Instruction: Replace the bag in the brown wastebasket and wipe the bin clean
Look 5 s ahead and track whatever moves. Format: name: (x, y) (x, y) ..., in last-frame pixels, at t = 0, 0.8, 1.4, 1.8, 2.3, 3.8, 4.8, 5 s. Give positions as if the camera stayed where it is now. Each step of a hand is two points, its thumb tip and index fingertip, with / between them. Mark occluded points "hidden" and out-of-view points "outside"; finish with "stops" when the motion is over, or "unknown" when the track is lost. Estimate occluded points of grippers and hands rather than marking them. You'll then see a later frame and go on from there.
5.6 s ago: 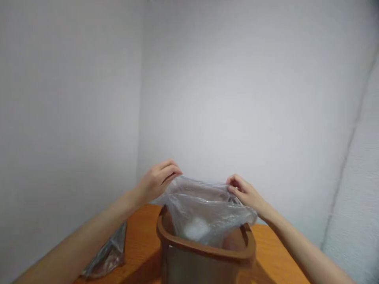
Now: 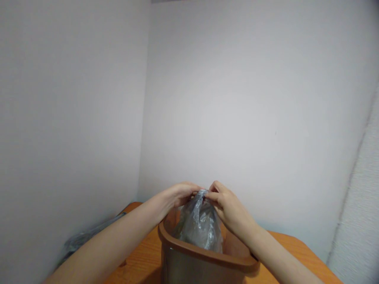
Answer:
filled translucent trash bag: (200, 226) (202, 232) (170, 225) (167, 188) (219, 225) (231, 258) (222, 259) (222, 259)
brown wastebasket: (206, 259) (206, 259) (206, 259) (179, 243) (174, 243) (166, 245) (169, 242) (167, 240)
left hand: (208, 190)/(205, 199) (200, 196)/(197, 192) (176, 181)/(179, 176) (156, 191)/(155, 195) (159, 202)/(157, 204) (145, 228)/(149, 223) (150, 243)/(151, 234) (151, 243)/(152, 234)
right hand: (210, 200)/(203, 206) (239, 247)/(230, 263) (179, 183)/(179, 186) (180, 138)/(177, 139) (226, 157)/(224, 158) (240, 247)/(246, 240) outside (154, 262)/(157, 271)

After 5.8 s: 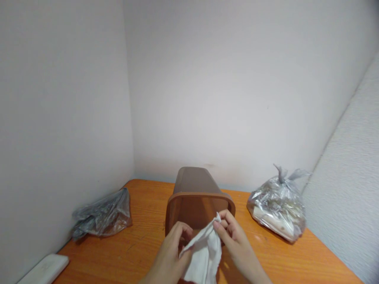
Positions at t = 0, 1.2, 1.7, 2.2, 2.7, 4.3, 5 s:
white wipe: (203, 254) (204, 282) (198, 280) (198, 275) (199, 275) hidden outside
left hand: (191, 249)/(193, 243) (182, 276)/(179, 283) (176, 272)/(178, 264) outside/(203, 272) outside/(199, 268) unknown
right hand: (215, 222)/(217, 227) (226, 272)/outside (221, 265)/(223, 277) (209, 283)/(201, 263) outside/(203, 265) unknown

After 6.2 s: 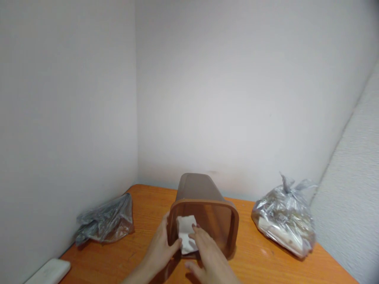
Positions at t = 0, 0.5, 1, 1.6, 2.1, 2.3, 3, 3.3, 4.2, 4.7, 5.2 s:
brown wastebasket: (203, 215) (203, 214) (204, 214) (205, 213) (209, 209) (216, 212) (210, 203) (210, 203) (212, 205) (214, 214) (211, 212)
white wipe: (187, 234) (185, 230) (184, 213) (186, 231) (192, 228) (197, 231) (193, 210) (195, 201) (211, 218) (192, 238) (191, 224)
left hand: (177, 239)/(172, 213) (176, 236)/(178, 223) unknown
right hand: (195, 261)/(192, 237) (180, 249)/(177, 227) (183, 215)/(180, 207) (181, 244)/(179, 227) (193, 244)/(188, 228) (197, 249)/(192, 227) (188, 223)/(185, 210) (190, 223)/(187, 213) (211, 227)/(203, 220) (185, 232)/(184, 227) (189, 236)/(186, 220)

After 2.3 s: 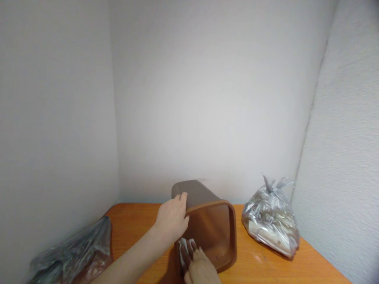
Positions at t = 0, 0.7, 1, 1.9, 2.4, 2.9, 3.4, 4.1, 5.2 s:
brown wastebasket: (204, 225) (199, 215) (199, 214) (201, 217) (202, 228) (198, 226) (198, 228) (198, 236) (182, 234)
white wipe: (187, 250) (182, 225) (183, 214) (201, 231) (182, 260) (181, 243) (195, 224) (198, 253) hidden
left hand: (183, 214)/(186, 195) (175, 242)/(171, 223) (174, 245)/(171, 221) (174, 240)/(173, 216) (185, 215)/(193, 210) (169, 223)/(183, 204) (166, 228)/(184, 210) (168, 242)/(161, 218) (168, 278)/(168, 252)
right hand: (188, 272)/(182, 245) (176, 242)/(173, 227) (179, 241)/(176, 229) (202, 242)/(193, 234) (172, 254)/(173, 247) (178, 258)/(174, 238) (189, 231)/(190, 222) (195, 271)/(193, 248) unknown

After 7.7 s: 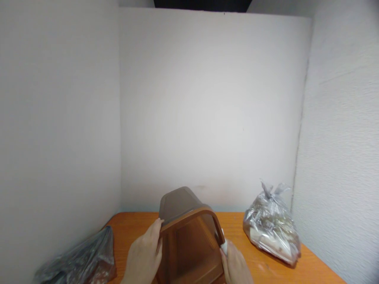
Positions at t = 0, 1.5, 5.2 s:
brown wastebasket: (189, 235) (185, 214) (202, 203)
white wipe: (224, 248) (216, 236) hidden
left hand: (155, 236)/(162, 222) (163, 191)/(158, 198) unknown
right hand: (224, 257)/(219, 247) (211, 231)/(208, 241) (211, 187)/(211, 175)

